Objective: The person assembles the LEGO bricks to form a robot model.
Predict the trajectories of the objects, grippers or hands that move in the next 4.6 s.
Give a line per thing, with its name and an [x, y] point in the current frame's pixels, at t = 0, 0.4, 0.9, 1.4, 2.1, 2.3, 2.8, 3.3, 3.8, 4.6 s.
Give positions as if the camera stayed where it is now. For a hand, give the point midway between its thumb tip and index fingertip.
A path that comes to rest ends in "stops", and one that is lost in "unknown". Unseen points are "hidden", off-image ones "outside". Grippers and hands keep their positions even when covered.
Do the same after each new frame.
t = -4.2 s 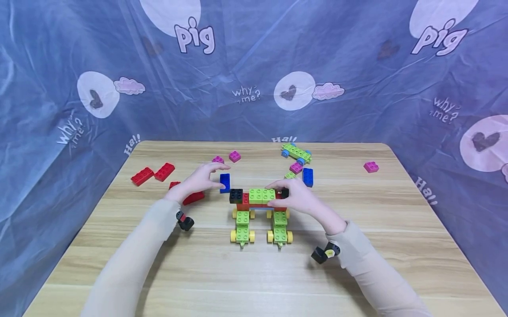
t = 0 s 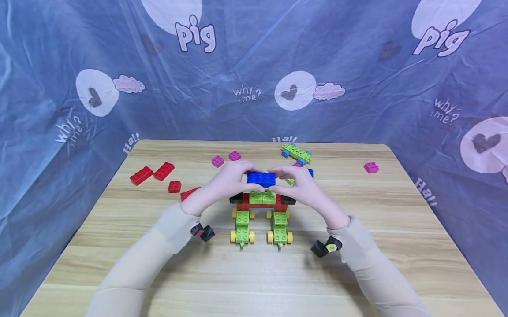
blue 2x4 brick: [261, 179] [262, 183] [264, 187] [264, 190] stops
left hand: [268, 182] [269, 186] [268, 188] [266, 190] stops
right hand: [274, 180] [274, 185] [276, 188] [276, 191] stops

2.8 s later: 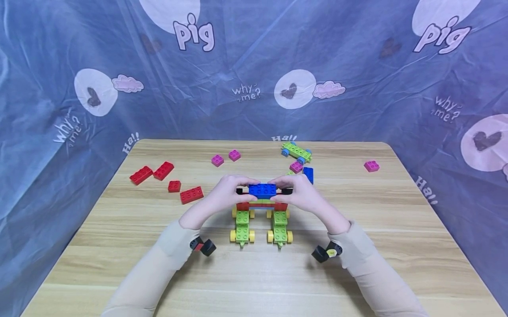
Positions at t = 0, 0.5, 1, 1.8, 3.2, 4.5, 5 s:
right hand: [275, 192] [275, 193] [275, 193] [275, 193] [303, 177] [313, 177] [313, 177]

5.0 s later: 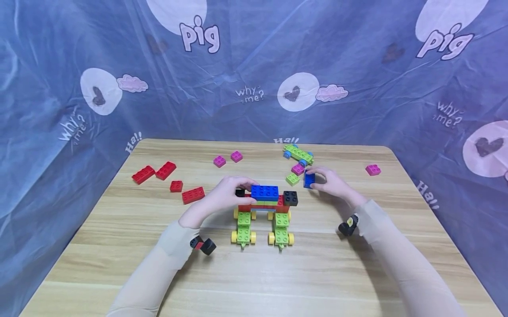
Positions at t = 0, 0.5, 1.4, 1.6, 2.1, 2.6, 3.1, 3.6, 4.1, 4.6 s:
blue 2x4 brick: [310, 180] [310, 180] [314, 180] [314, 181] [316, 182] [316, 182] [316, 181] [313, 174] [298, 168] [278, 171]
right hand: [315, 179] [317, 179] [318, 181] [318, 183] [321, 183] [323, 183] [322, 181] [319, 174] [304, 168] [283, 172]

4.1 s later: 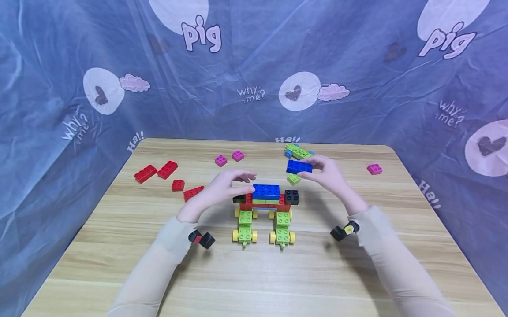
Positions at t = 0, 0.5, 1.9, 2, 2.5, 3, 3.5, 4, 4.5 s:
blue 2x4 brick: [299, 167] [280, 170] [268, 183] stops
left hand: [260, 183] [259, 169] [266, 182] [266, 183] [265, 185] stops
right hand: [305, 168] [285, 171] [272, 185] [272, 186] [276, 186] stops

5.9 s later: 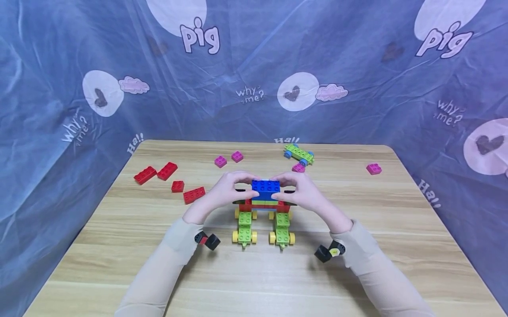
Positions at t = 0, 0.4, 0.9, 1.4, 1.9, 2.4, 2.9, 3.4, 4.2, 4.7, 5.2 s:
blue 2x4 brick: [266, 197] [266, 197] [266, 197] [265, 197] [270, 195] [277, 191] stops
blue 2x4 brick: [266, 188] [266, 188] [266, 187] [266, 187] [271, 185] [277, 181] stops
multicolored wheeled brick robot model: [264, 208] [264, 208] [264, 208] [265, 208] [270, 206] [274, 202] stops
left hand: [263, 188] [264, 189] [263, 192] [263, 194] [268, 192] [274, 188] [275, 187] [267, 182] [228, 176] [209, 184] [206, 192]
right hand: [276, 189] [276, 190] [274, 191] [274, 194] [278, 192] [285, 187] [286, 185] stops

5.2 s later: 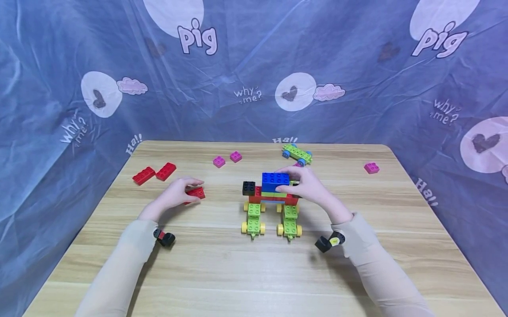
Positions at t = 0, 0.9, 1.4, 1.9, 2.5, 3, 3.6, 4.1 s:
red 2x4 brick: [194, 194] [195, 194] [199, 191] [213, 177] [236, 165] [255, 169] [261, 174] [263, 175]
left hand: [205, 192] [204, 194] [207, 192] [221, 176] [248, 163] [268, 167] [273, 173] [275, 175]

